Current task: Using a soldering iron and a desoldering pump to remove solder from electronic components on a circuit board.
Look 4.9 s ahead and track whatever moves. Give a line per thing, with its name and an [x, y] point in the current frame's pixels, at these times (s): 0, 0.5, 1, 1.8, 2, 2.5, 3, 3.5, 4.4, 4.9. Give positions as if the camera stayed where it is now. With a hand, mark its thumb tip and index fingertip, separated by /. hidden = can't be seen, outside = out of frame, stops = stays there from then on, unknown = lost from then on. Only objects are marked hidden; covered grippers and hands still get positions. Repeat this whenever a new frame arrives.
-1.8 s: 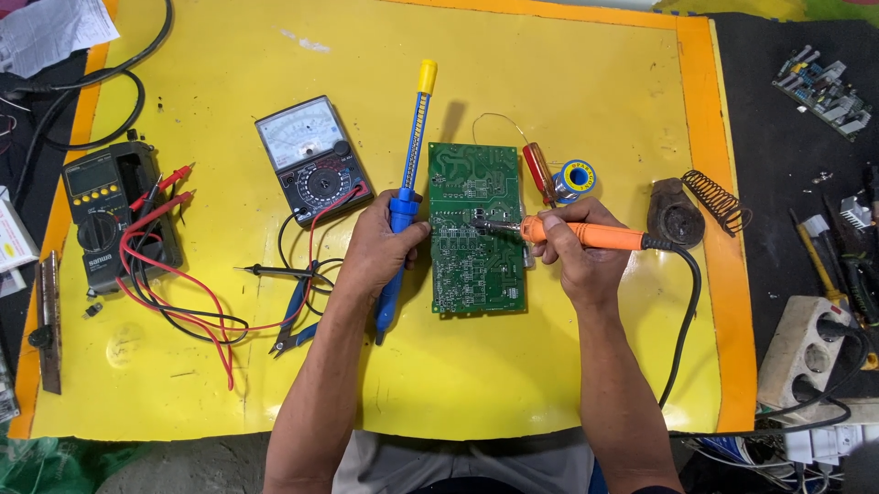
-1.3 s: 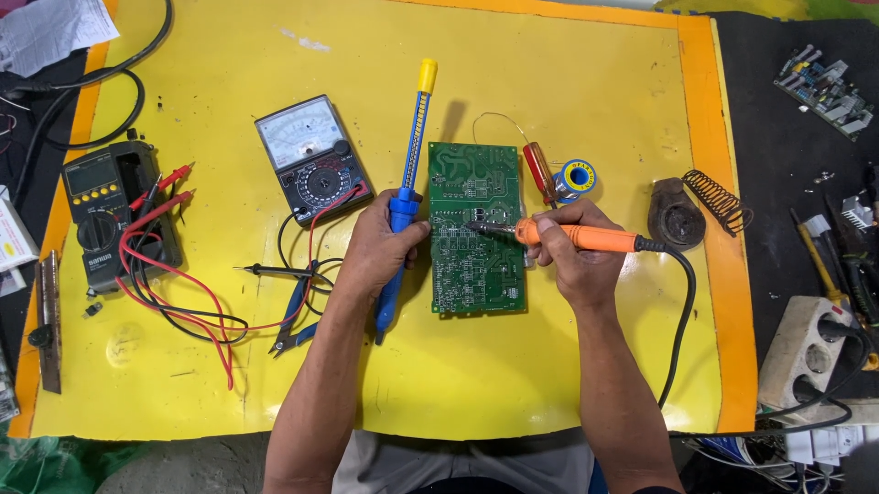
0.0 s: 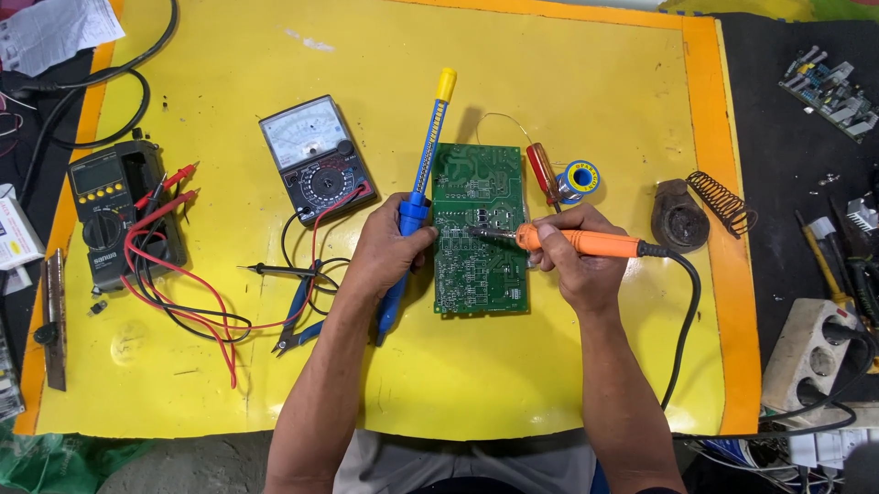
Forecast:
orange soldering iron: [582, 242] [576, 246] [570, 246] [570, 243] [571, 243] [577, 242] [568, 229] [498, 231] [620, 206] [595, 202]
blue and yellow desoldering pump: [415, 207] [397, 199] [398, 199] [399, 197] [398, 197] [400, 197] [393, 193] [389, 190] [369, 186] [356, 186]
large green circuit board: [481, 229] [464, 210] [464, 210] [468, 197] [469, 196] [468, 196] [467, 193] [465, 195] [491, 185] [474, 188]
left hand: [432, 232]/[425, 205] [420, 219]/[407, 193] [420, 219]/[408, 191] [421, 217]/[410, 189] [422, 218]/[411, 189] [424, 220]/[412, 187] [421, 218]/[412, 185] [417, 215]/[407, 182] [403, 189]/[383, 168] [391, 188]/[371, 178]
right hand: [544, 231]/[540, 228] [535, 236]/[530, 233] [530, 239]/[525, 236] [533, 232]/[528, 229] [533, 233]/[528, 228] [540, 231]/[535, 225] [530, 221]/[534, 201] [464, 271]/[473, 210] [586, 204]/[615, 199] [570, 192]/[585, 179]

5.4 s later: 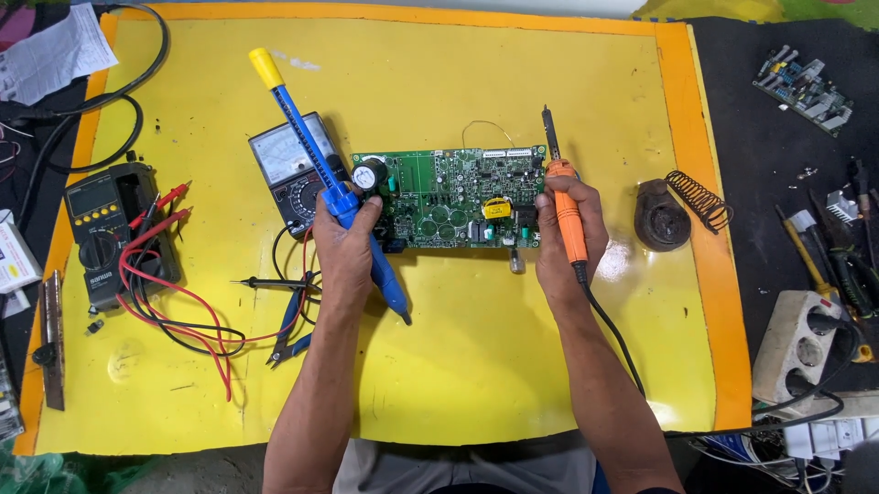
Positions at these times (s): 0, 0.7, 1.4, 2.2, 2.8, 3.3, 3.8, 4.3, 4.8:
orange soldering iron: [566, 204] [565, 204] [554, 203] [551, 203] [719, 288] [757, 304] [733, 256] stops
large green circuit board: [450, 198] [448, 199] [442, 204] [440, 208] stops
red-handled screwdriver: [517, 194] [517, 194] [517, 194] [517, 194] [517, 194] [517, 194] [517, 194] [517, 194] [541, 199]
right hand: [544, 196]/[555, 182] [544, 196]/[555, 180] [536, 198]/[544, 179] [530, 203]/[533, 183] [733, 261]/[708, 245] [783, 286]/[754, 274] [746, 238]/[726, 231] [581, 259]/[578, 252] [551, 217]/[563, 215]

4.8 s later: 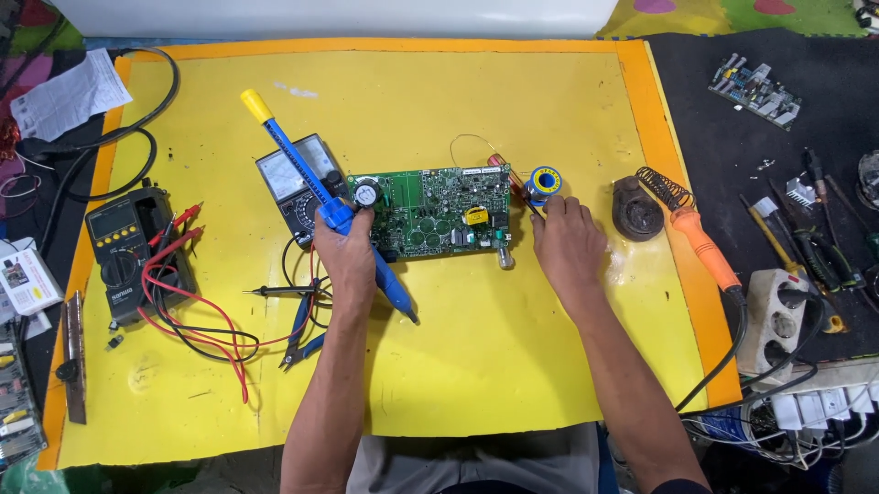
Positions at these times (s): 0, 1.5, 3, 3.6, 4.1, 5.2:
blue and yellow desoldering pump: [335, 213] [353, 217] [354, 215] [354, 215] [351, 214] [373, 222]
large green circuit board: [429, 213] [439, 224] [440, 223] [441, 224] [439, 222] [449, 232]
clear tester screwdriver: [504, 255] [525, 208] hidden hidden hidden [513, 199]
left hand: [368, 214]/[352, 214] [383, 219]/[362, 212] [384, 218]/[365, 213] [385, 218]/[365, 213] [385, 218]/[364, 212] [398, 225]/[367, 208]
right hand: [537, 217]/[548, 214] [547, 205]/[551, 203] [504, 218]/[510, 213] [503, 220]/[509, 214] [503, 220]/[509, 213] [523, 214]/[527, 215]

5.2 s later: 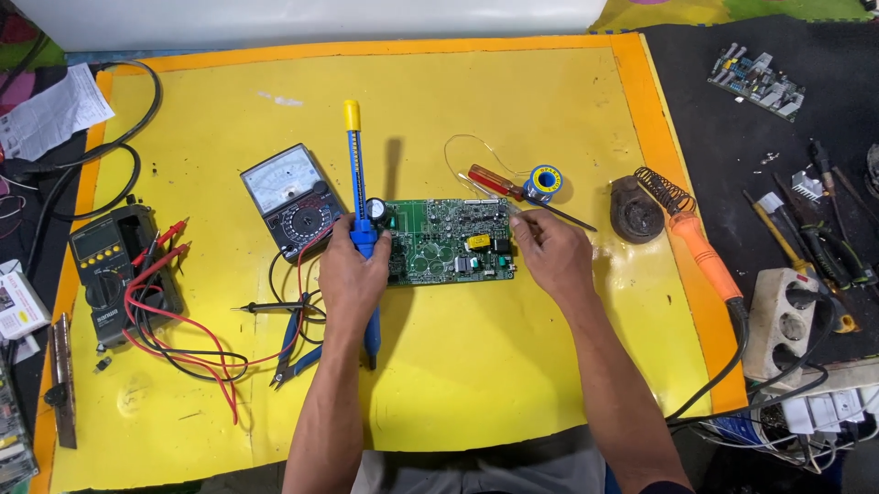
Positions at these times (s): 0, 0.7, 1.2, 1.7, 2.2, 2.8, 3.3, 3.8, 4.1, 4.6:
large green circuit board: [441, 242] [441, 247] [441, 247] [441, 246] [437, 249] [435, 251] [434, 249] [443, 255] [451, 267] [451, 275]
clear tester screwdriver: [505, 206] [519, 206] [543, 201] [563, 246] [517, 239] [548, 229] [534, 201] [497, 227] [509, 243] [507, 252]
left hand: [388, 237]/[356, 219] [383, 240]/[351, 221] [389, 237]/[354, 218] [379, 235]/[345, 218] [373, 238]/[339, 214] [380, 239]/[338, 208] [365, 246]/[328, 211] [376, 242]/[355, 211] [369, 234]/[349, 200] [367, 231]/[341, 202]
right hand: [517, 221]/[521, 221] [535, 217]/[540, 209] [577, 202]/[573, 199] [572, 193]/[563, 211] [498, 236]/[514, 242] [580, 194]/[546, 219] [521, 217]/[517, 210] [499, 241]/[498, 218] [505, 270]/[515, 246] [495, 276]/[511, 272]

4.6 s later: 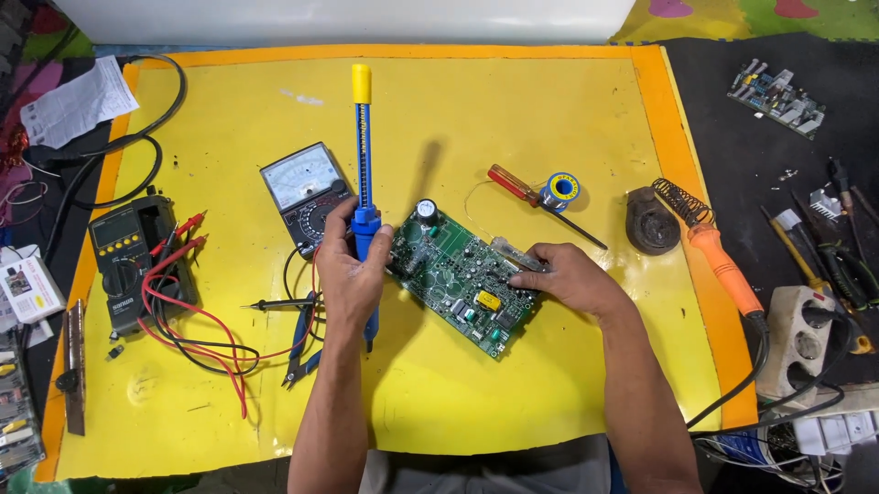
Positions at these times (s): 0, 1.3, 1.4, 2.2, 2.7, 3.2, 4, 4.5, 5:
blue and yellow desoldering pump: [365, 222] [337, 255] [337, 255] [345, 248] [381, 260] [404, 277] [351, 227] [368, 226] [378, 251]
large green circuit board: [464, 279] [457, 225] stops
clear tester screwdriver: [521, 258] [554, 236] [550, 236] [547, 227] [536, 239] [529, 249] [518, 264] [516, 270] [525, 264]
left hand: [384, 231]/[358, 201] [352, 267]/[363, 223] [362, 265]/[365, 222] [346, 267]/[351, 213] [397, 273]/[381, 225] [430, 290]/[413, 239] [358, 224]/[368, 203] [377, 221]/[383, 208] [356, 281]/[385, 220]
right hand: [508, 281]/[523, 278] [551, 214]/[528, 241] [546, 216]/[525, 241] [539, 221]/[527, 237] [503, 251]/[505, 241] [496, 258]/[497, 248] [489, 268]/[488, 256] [489, 273]/[485, 263] [491, 268]/[490, 257]

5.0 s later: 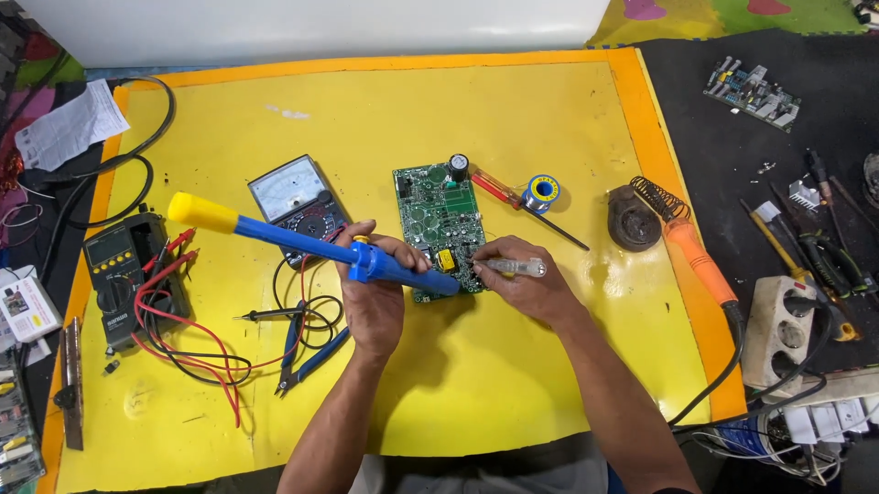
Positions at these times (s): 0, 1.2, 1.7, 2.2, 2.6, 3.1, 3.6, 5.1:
blue and yellow desoldering pump: [361, 258] [404, 291] [401, 290] [406, 289] [387, 293] [360, 277] [294, 253] [383, 254]
clear tester screwdriver: [510, 265] [508, 273] [510, 275] [512, 274] [515, 271] [511, 273] [508, 273] [526, 255]
left hand: [339, 288]/[368, 227] [408, 328]/[405, 258] [403, 325]/[403, 255] [412, 321]/[410, 253] [388, 337]/[385, 259] [351, 312]/[355, 243] [284, 272]/[288, 233] [390, 233]/[396, 249]

